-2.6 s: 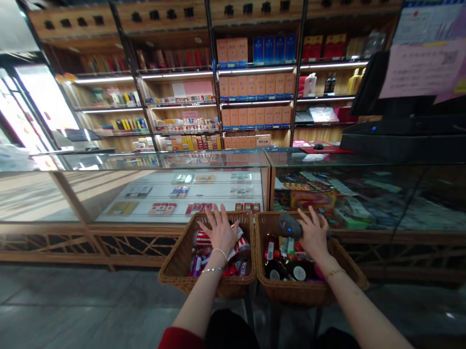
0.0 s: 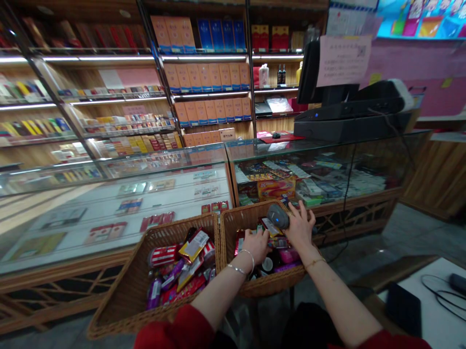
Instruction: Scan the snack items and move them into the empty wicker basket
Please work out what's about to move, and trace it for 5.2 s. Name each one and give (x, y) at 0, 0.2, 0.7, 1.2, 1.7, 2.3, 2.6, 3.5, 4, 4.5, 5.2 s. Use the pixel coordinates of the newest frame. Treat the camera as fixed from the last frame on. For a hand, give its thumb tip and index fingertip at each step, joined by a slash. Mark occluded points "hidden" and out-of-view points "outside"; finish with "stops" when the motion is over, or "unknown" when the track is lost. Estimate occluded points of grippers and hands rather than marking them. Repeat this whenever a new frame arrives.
gray handheld barcode scanner: (280, 216) (280, 216) (276, 219) (266, 219) (265, 222) stops
long colorful candy pack: (242, 248) (264, 233) (239, 214) (237, 215) (237, 217) hidden hidden (236, 218) stops
left hand: (272, 249)/(268, 237) (262, 235)/(261, 229) (236, 223)/(235, 212) stops
right hand: (289, 224)/(284, 216) (289, 223)/(284, 215) (286, 223)/(280, 217) (278, 222)/(270, 217) (275, 225)/(268, 221) stops

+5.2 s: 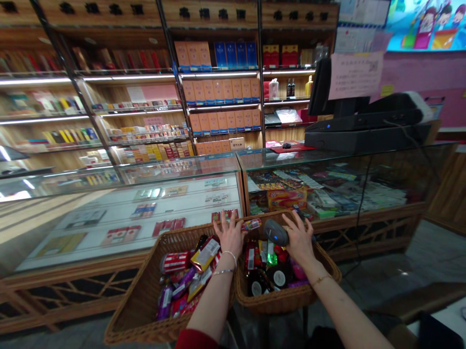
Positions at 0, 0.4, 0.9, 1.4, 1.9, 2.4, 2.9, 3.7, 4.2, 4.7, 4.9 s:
gray handheld barcode scanner: (277, 233) (277, 231) (274, 229) (271, 228) (268, 228) (261, 232) (255, 237) (255, 239) (262, 234) (281, 227) (283, 229)
long colorful candy pack: (249, 226) (248, 225) (248, 224) (247, 223) (241, 222) (229, 224) (213, 233) (194, 259) (179, 278) stops
left hand: (245, 233)/(244, 222) (245, 232)/(243, 221) (244, 232)/(242, 221) (243, 231)/(240, 221) (237, 229)/(234, 220) (225, 234)/(221, 225) (207, 245)/(202, 237) (180, 257)/(162, 243) (209, 243)/(193, 227) (251, 236)/(240, 216) (263, 248)/(257, 225)
right hand: (288, 236)/(279, 230) (287, 235)/(279, 229) (285, 232)/(277, 226) (282, 230)/(273, 226) (279, 232)/(271, 226) (271, 234)/(263, 228) (267, 239)/(259, 233) (265, 239)/(258, 234) (273, 236)/(265, 230) (291, 231)/(284, 224) (294, 231)/(287, 226)

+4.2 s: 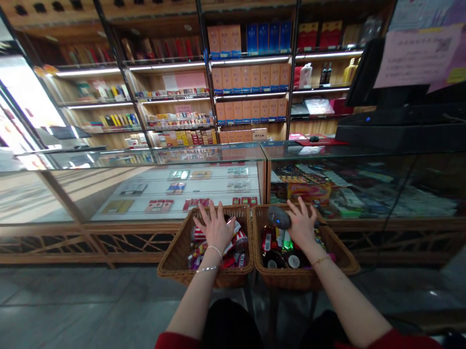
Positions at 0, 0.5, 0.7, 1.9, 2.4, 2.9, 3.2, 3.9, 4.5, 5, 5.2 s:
gray handheld barcode scanner: (280, 218) (300, 215) (302, 217) (304, 218) (304, 216) (305, 216) (305, 217) (301, 218) (290, 215) (286, 218) (287, 218)
dark round snack with white label: hidden hidden hidden hidden (279, 229) (281, 229) (283, 223) (274, 214) (268, 208) stops
left hand: (233, 218)/(220, 203) (271, 219)/(261, 199) (280, 231)/(277, 210) (273, 247)/(276, 239) (278, 230)/(276, 218) (275, 238)/(280, 222) (275, 230)/(283, 216) unknown
right hand: (291, 221)/(284, 215) (310, 219)/(303, 213) (313, 221)/(306, 215) (314, 221)/(308, 216) (315, 221)/(309, 215) (315, 221)/(309, 215) (315, 221)/(308, 215) (313, 221)/(306, 216) (301, 219)/(294, 214) (298, 223)/(290, 217) (299, 223)/(290, 217)

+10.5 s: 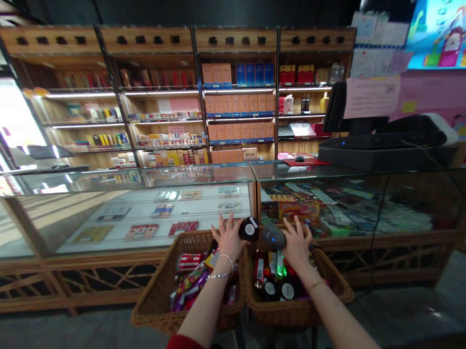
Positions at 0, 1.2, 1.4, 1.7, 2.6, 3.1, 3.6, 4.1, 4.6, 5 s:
gray handheld barcode scanner: (274, 238) (259, 242) (260, 242) (261, 241) (286, 233) (301, 236) (304, 239) stops
dark round snack with white label: (249, 229) (201, 237) (199, 245) stops
left hand: (247, 244)/(242, 221) (200, 251)/(192, 229) (200, 248)/(189, 229) (205, 244)/(191, 229) (252, 235)/(240, 218) (280, 240)/(266, 221) (294, 253)/(276, 231) (300, 263)/(284, 240) (288, 256)/(281, 247) (301, 250)/(287, 247)
right hand: (286, 242)/(278, 234) (267, 243)/(262, 237) (269, 243)/(264, 238) (271, 242)/(265, 236) (296, 239)/(290, 231) (311, 243)/(305, 234) (316, 246)/(310, 238) stops

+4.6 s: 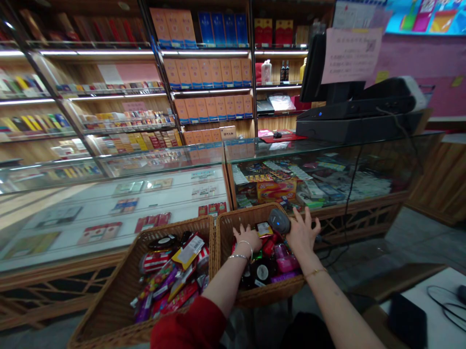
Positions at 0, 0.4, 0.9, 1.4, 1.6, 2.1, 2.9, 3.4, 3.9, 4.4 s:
gray handheld barcode scanner: (281, 222) (281, 222) (281, 222) (278, 220) (274, 221) (256, 226) stops
red and yellow snack packet with barcode: (264, 230) (266, 231) (260, 230) (243, 214) (236, 211) stops
left hand: (263, 240)/(257, 232) (276, 233)/(263, 231) (263, 240)/(257, 232) (235, 225)/(240, 210) (226, 223)/(230, 207) stops
right hand: (292, 230)/(286, 222) (292, 229)/(287, 221) (293, 230)/(286, 221) (289, 229)/(285, 222) (285, 227)/(280, 220) (268, 231)/(261, 225) stops

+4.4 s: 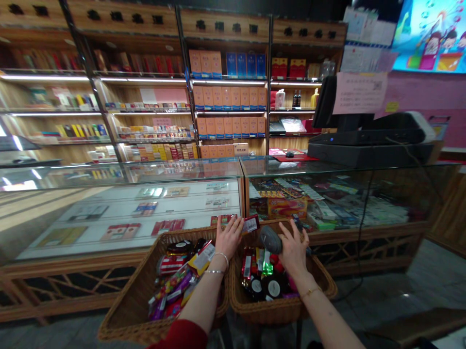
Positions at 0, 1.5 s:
gray handheld barcode scanner: (272, 239) (256, 236)
red and yellow snack packet with barcode: (250, 225) (233, 221)
left hand: (240, 234)/(246, 220) (224, 236)/(228, 219)
right hand: (282, 245)/(276, 240) (267, 240)/(259, 230)

